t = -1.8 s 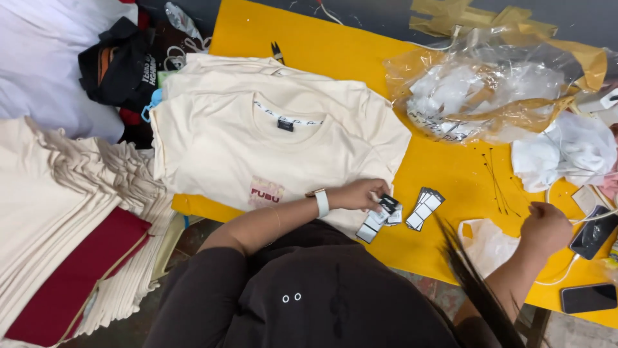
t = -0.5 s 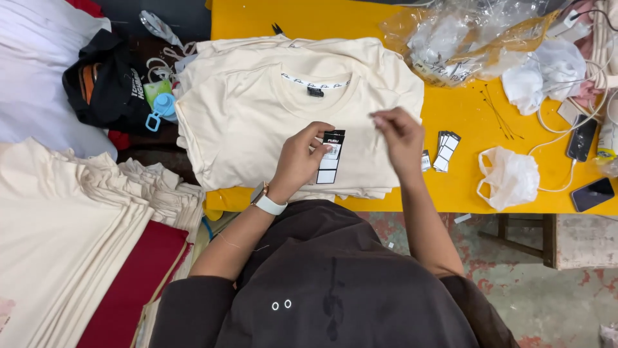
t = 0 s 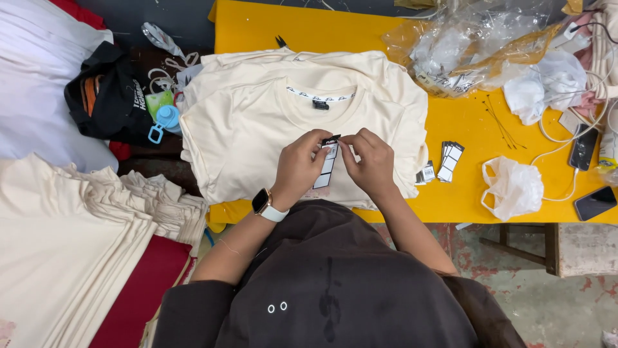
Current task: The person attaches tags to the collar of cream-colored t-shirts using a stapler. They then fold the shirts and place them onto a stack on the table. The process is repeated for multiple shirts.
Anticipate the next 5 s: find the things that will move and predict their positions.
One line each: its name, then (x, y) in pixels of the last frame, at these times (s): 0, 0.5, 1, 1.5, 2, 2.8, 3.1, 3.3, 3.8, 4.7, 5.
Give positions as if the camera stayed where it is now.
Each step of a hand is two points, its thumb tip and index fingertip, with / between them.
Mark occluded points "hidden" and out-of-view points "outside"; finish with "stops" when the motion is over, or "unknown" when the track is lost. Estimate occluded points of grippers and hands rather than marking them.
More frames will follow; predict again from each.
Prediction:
black and white hang tag set: (326, 160) (329, 157) (332, 153) (322, 157) (322, 157) (321, 157) (315, 135) (317, 133) (318, 135) (319, 146) (321, 144)
thin black tag string: (340, 138) (331, 139) (342, 123) (338, 126) (339, 129) (327, 118) (310, 96) (311, 97) (312, 97) (311, 118) (317, 112)
left hand: (327, 148)/(331, 134) (317, 149)/(325, 140) (327, 151)/(335, 141) (315, 106)/(317, 103) (319, 105)/(318, 107) (331, 144)/(338, 146) (310, 102)/(310, 102) (309, 101)/(311, 101) (312, 102)/(315, 103) (309, 121)/(312, 123) (303, 134)/(303, 134)
right hand: (342, 142)/(341, 141) (334, 141)/(333, 126) (344, 104)/(346, 102) (335, 109)/(336, 101) (330, 112)/(332, 94) (315, 96)/(314, 92) (313, 93)/(313, 90) (316, 93)/(315, 93) (316, 92)/(315, 93) (309, 115)/(311, 117) (327, 111)/(325, 109)

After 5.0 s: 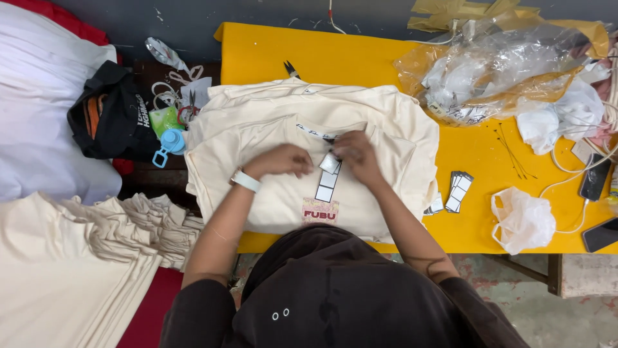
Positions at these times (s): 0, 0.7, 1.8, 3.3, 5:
cream FUBU t-shirt: (314, 174) (314, 174) (314, 174) (323, 181) outside
black thread snips: (292, 71) (293, 64) (343, 132) hidden hidden
left hand: (310, 170)/(310, 169) (291, 69)/(284, 59) (343, 136)/(339, 131) (222, 232)/(212, 233) outside
right hand: (336, 150)/(334, 148) (353, 127)/(354, 128) (358, 120)/(359, 123) (446, 212)/(445, 212) (317, 293)/(309, 297)

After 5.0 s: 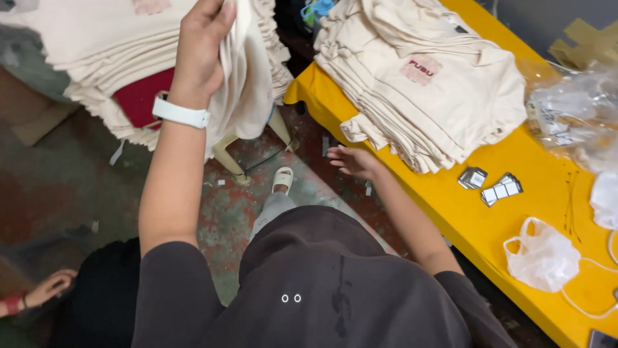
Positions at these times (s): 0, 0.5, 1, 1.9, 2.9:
cream FUBU t-shirt: (246, 72) (259, 79) (271, 86) (240, 98) outside
right hand: (340, 146)/(330, 149) (331, 138)/(307, 157) (440, 83)/(438, 90) (400, 103)/(390, 107) outside

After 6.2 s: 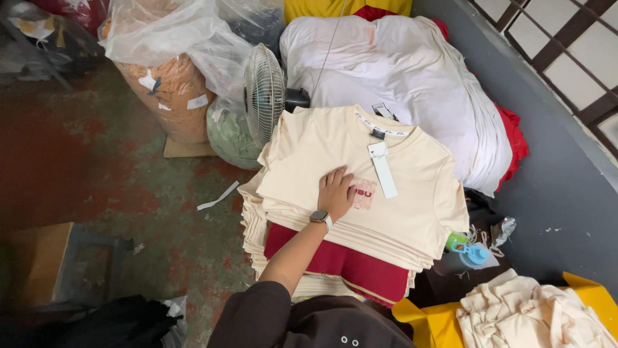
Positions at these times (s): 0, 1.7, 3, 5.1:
pile of cream t-shirts: (526, 319) (526, 319) (526, 319) outside
left hand: (355, 185)/(352, 175) (399, 209)/(404, 197) outside/(519, 344) (517, 322)/(504, 325)

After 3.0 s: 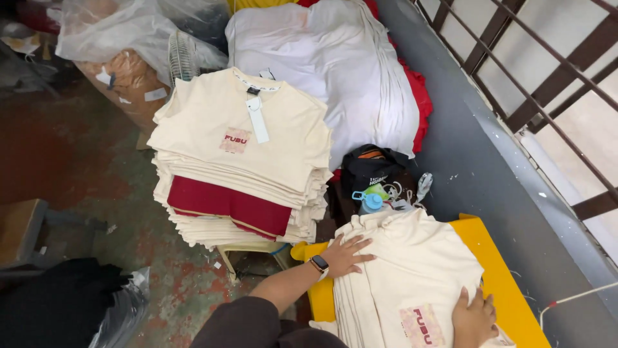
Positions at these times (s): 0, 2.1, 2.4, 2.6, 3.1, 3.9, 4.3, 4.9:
pile of cream t-shirts: (415, 290) (379, 263) (403, 291) (420, 324) stops
left hand: (362, 272)/(375, 257) (351, 227)/(346, 233) (330, 238)/(321, 239) (352, 242)/(357, 236) (369, 269)/(384, 257) outside outside outside

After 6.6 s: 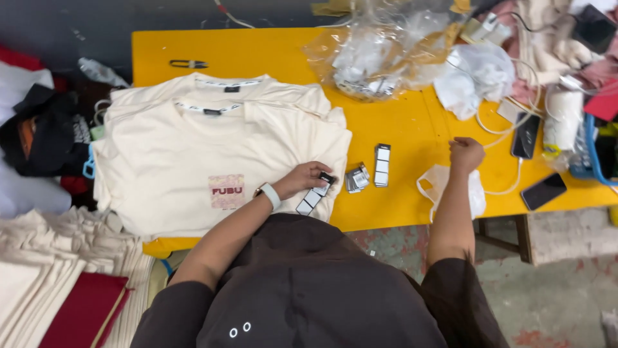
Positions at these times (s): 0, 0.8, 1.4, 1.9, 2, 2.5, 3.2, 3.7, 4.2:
small barcode tag: (323, 183) (328, 180) (339, 183) (315, 173) (310, 171) (285, 161) (286, 163) (282, 160) (254, 167)
long black and white hang tag: (314, 196) (319, 193) (325, 194) (269, 187) (271, 185) (282, 173) (290, 178) (285, 170) (261, 178)
thin black tag string: (448, 130) (435, 137) (434, 127) (328, 176) (327, 173) (346, 128) (298, 151) (294, 153) (261, 149)
left hand: (327, 185)/(333, 168) (332, 180)/(334, 170) (344, 190)/(346, 178) (306, 183)/(311, 185) (307, 181)/(312, 183) (289, 160)/(288, 151) (293, 161)/(284, 150) (280, 155)/(280, 148) (252, 164)/(249, 155)
right hand: (452, 143)/(456, 139) (435, 154)/(440, 150) (435, 143)/(435, 137) (339, 181)/(337, 177) (336, 174)/(337, 170) (355, 129)/(353, 132) (297, 154)/(299, 147) (296, 153)/(297, 149) (270, 137)/(281, 111)

